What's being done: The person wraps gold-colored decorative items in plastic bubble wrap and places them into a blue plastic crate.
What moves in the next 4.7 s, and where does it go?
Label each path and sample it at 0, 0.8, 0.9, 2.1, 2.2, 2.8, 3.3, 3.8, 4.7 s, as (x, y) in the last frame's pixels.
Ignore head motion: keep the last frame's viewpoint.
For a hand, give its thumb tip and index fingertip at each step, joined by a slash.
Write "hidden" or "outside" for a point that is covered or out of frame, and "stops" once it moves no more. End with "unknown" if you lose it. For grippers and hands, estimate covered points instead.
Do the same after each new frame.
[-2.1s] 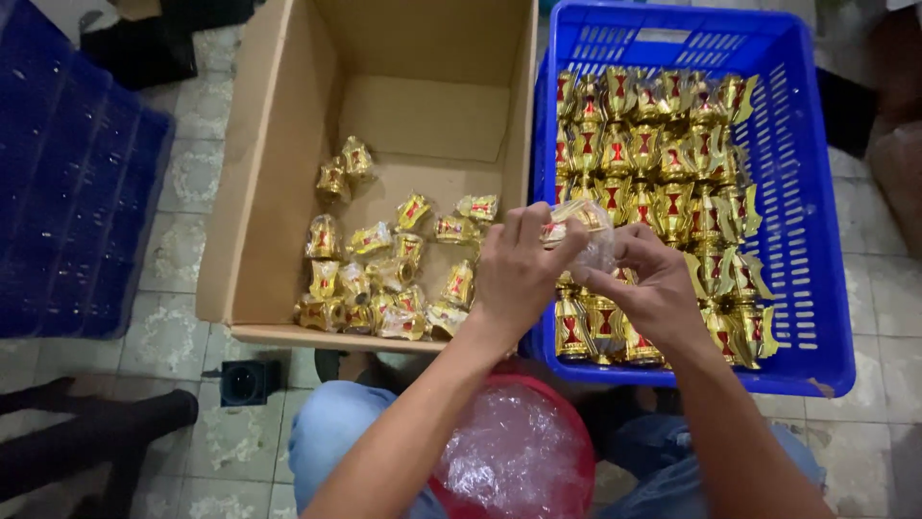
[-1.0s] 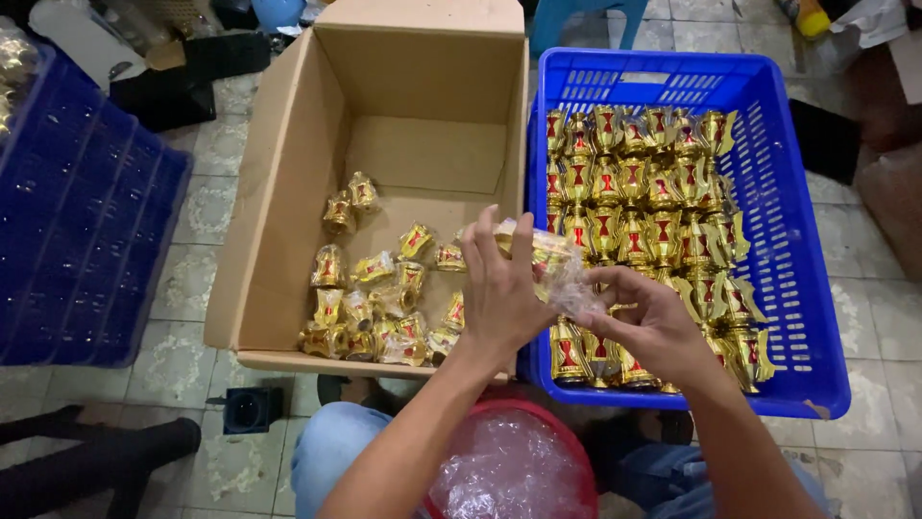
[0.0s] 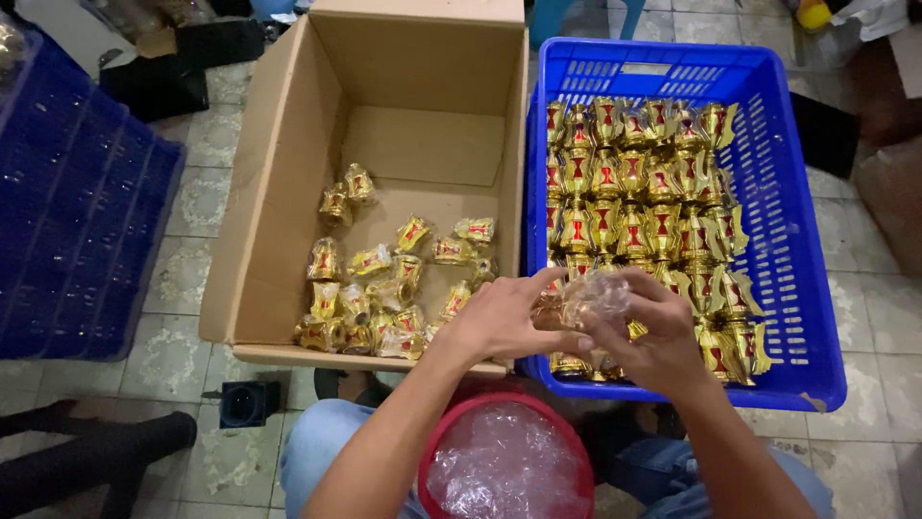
gold trophy cup with red emblem: (565, 307) (560, 285) (559, 286) (557, 284) (565, 284) (560, 290) (560, 286) (562, 279) (570, 285)
clear plastic bag: (595, 300) (613, 284) (618, 284) (606, 280) (615, 281) (607, 285) (612, 276) (620, 265) (625, 276)
left hand: (590, 351)/(565, 273) (555, 312)/(546, 268) (555, 308)/(548, 262) (543, 245)/(524, 287) (568, 255)/(541, 270) (570, 321)/(573, 263) (565, 294)/(549, 277) (564, 267)/(530, 283) (567, 276)/(551, 262)
right hand: (579, 317)/(593, 319) (625, 329)/(628, 321) (635, 326)/(639, 312) (613, 316)/(599, 304) (618, 304)/(607, 304) (618, 310)/(592, 295) (618, 329)/(600, 309) (652, 287)/(666, 311) (659, 278)/(638, 296)

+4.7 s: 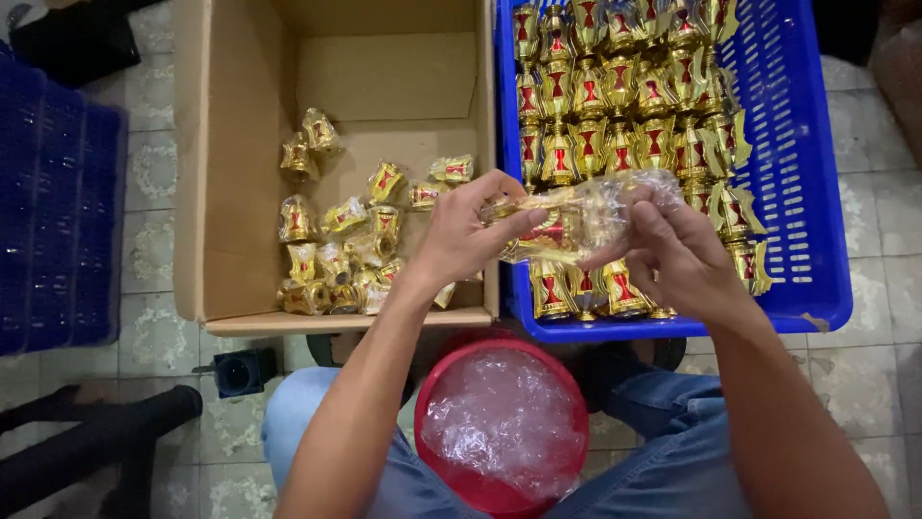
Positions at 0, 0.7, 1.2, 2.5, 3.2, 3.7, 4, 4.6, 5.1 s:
clear plastic bag: (605, 211) (603, 209) (603, 222) (604, 171) (591, 214) (603, 212) (602, 207) (607, 193) (624, 234)
left hand: (540, 217)/(523, 202) (532, 194)/(525, 194) (526, 207)/(524, 208) (519, 192)/(519, 230) (509, 189)/(481, 245) (549, 260)/(522, 219) (553, 246)/(521, 210) (554, 248)/(523, 202) (536, 264)/(535, 202)
right hand: (644, 209)/(621, 233) (587, 276)/(594, 205) (560, 287)/(565, 247) (639, 200)/(628, 213) (634, 212)/(628, 254) (617, 232)/(585, 233) (626, 224)/(607, 253) (606, 243)/(609, 237) (671, 244)/(642, 245)

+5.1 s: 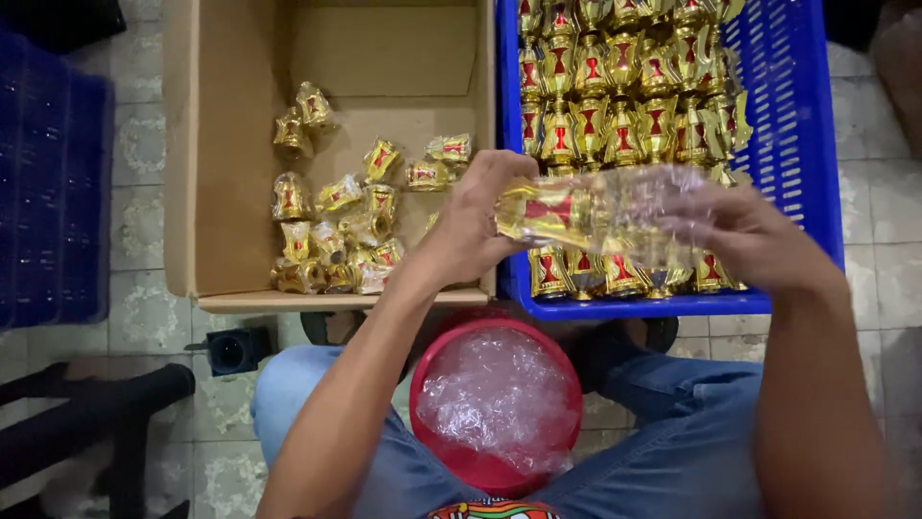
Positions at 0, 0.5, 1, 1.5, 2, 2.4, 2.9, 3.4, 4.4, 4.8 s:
gold trophy cup with red emblem: (549, 211) (551, 198) (555, 190) (549, 170) (542, 198) (546, 201) (570, 198) (558, 194) (601, 183) (580, 189)
clear plastic bag: (627, 209) (614, 220) (617, 214) (610, 187) (606, 210) (610, 205) (627, 199) (618, 188) (630, 184) (609, 190)
left hand: (537, 239)/(538, 175) (513, 167)/(505, 139) (512, 157)/(527, 169) (497, 143)/(503, 142) (510, 148)/(508, 149) (507, 151)/(512, 157) (549, 180)/(542, 163) (516, 157)/(521, 163) (524, 158)/(491, 92) (516, 163)/(514, 138)
right hand: (673, 220)/(643, 222) (608, 281)/(606, 196) (599, 275)/(622, 149) (617, 226)/(630, 170) (619, 204)/(611, 225) (609, 207)/(604, 220) (615, 206)/(613, 203) (616, 211)/(621, 190) (658, 169)/(676, 171) (640, 178)/(630, 177)

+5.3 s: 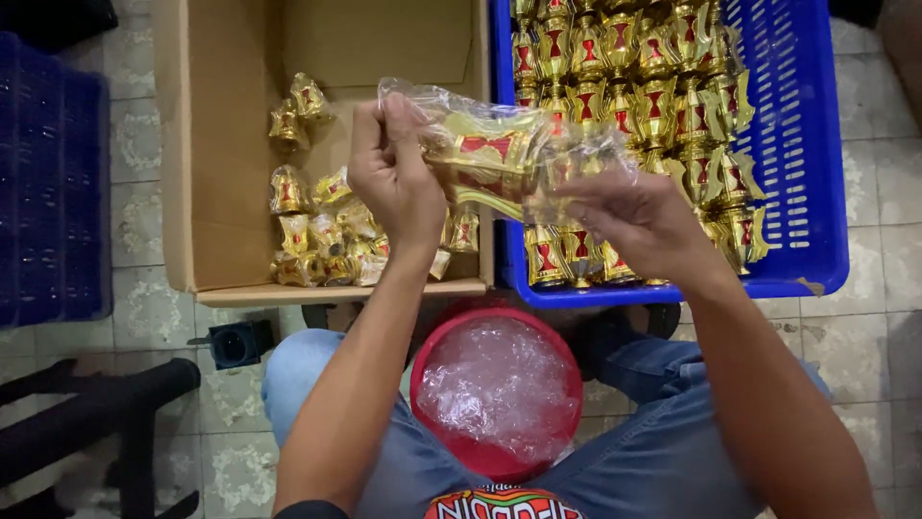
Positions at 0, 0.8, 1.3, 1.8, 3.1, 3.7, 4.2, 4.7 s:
gold trophy cup with red emblem: (487, 159) (504, 199) (488, 206) (509, 191) (560, 180) (766, 198) (721, 215) (710, 241)
clear plastic bag: (511, 156) (535, 187) (533, 207) (559, 195) (498, 176) (472, 218) (463, 255) (530, 354)
left hand: (395, 106)/(416, 128) (442, 110)/(450, 141) (421, 121)/(440, 147) (498, 144)/(475, 148) (400, 121)/(416, 139) (383, 139)/(389, 162) (413, 165)/(411, 195) (543, 341)/(536, 299)
right hand: (567, 216)/(552, 190) (575, 194)/(576, 187) (570, 204)/(557, 185) (592, 203)/(549, 190) (570, 217)/(615, 156) (769, 190)/(790, 157) (717, 228)/(754, 224) (697, 251)/(705, 233)

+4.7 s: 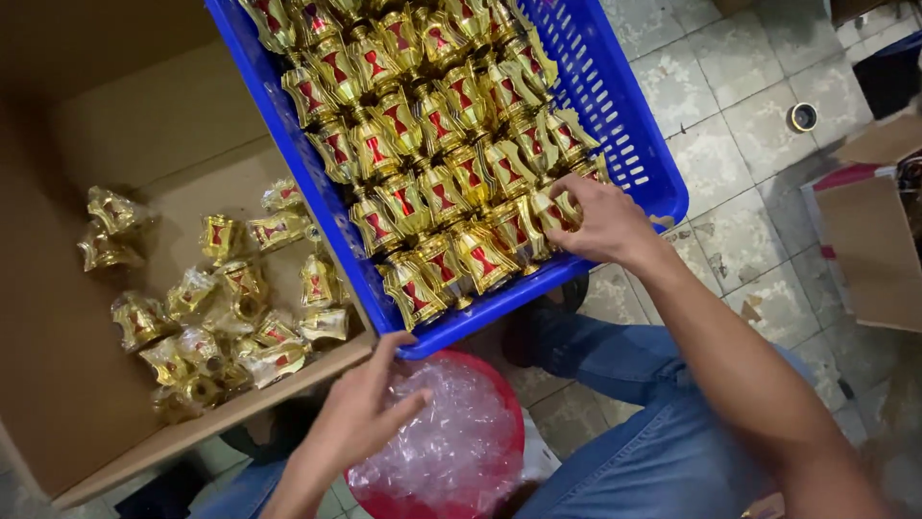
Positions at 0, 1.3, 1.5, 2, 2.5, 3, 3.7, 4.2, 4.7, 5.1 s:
clear plastic bag: (425, 411) (443, 384) (449, 400) hidden hidden hidden hidden hidden hidden hidden
gold trophy cup in plastic wrap: (277, 363) (277, 363) (277, 363) (277, 363) (270, 367) (273, 363) (236, 302) (270, 276) (237, 270) (240, 288)
left hand: (431, 393)/(414, 347) (450, 397)/(467, 365) (480, 425)/(471, 376) (404, 484)/(421, 439) (280, 368)/(264, 355) (291, 352)/(281, 352) (232, 319)/(180, 259) (256, 273)/(218, 225) (142, 240)/(191, 209) (154, 254)/(187, 217)

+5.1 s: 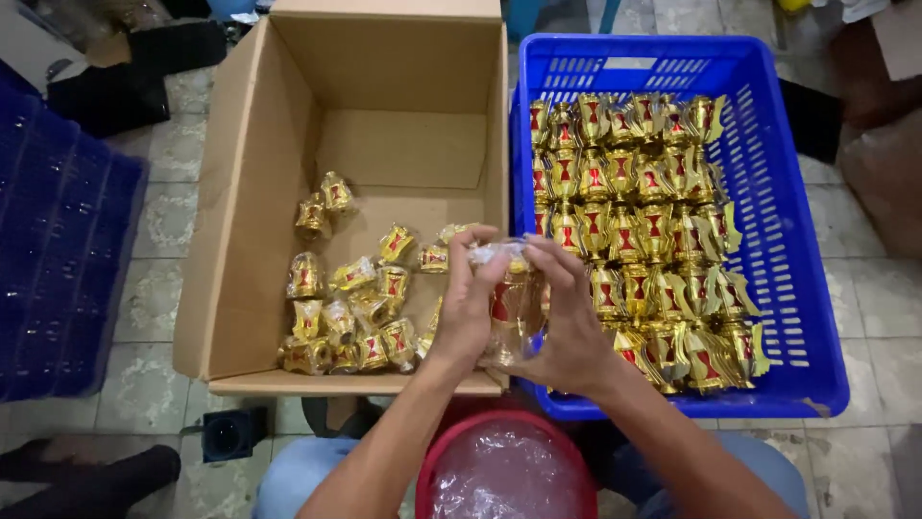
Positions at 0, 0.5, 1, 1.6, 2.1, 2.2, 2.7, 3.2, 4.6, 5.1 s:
gold trophy cup in plastic wrap: (511, 298) (526, 298) (511, 303) (517, 308) (516, 303) (515, 304) (542, 304) (552, 304) (540, 309) (542, 317)
left hand: (501, 254)/(497, 237) (506, 259)/(518, 248) (519, 257)/(537, 247) (532, 257)/(536, 292) (520, 261)/(524, 293) (518, 262)/(522, 293) (554, 298)/(548, 285) (564, 294)/(557, 305) (577, 348)/(543, 268) (580, 353)/(548, 285)
right hand: (478, 359)/(531, 248) (502, 349)/(547, 242) (479, 373)/(523, 253) (489, 361)/(531, 251) (486, 369)/(536, 245) (488, 369)/(539, 245) (572, 303)/(546, 241) (581, 311)/(543, 254) (564, 324)/(562, 273) (561, 340)/(557, 285)

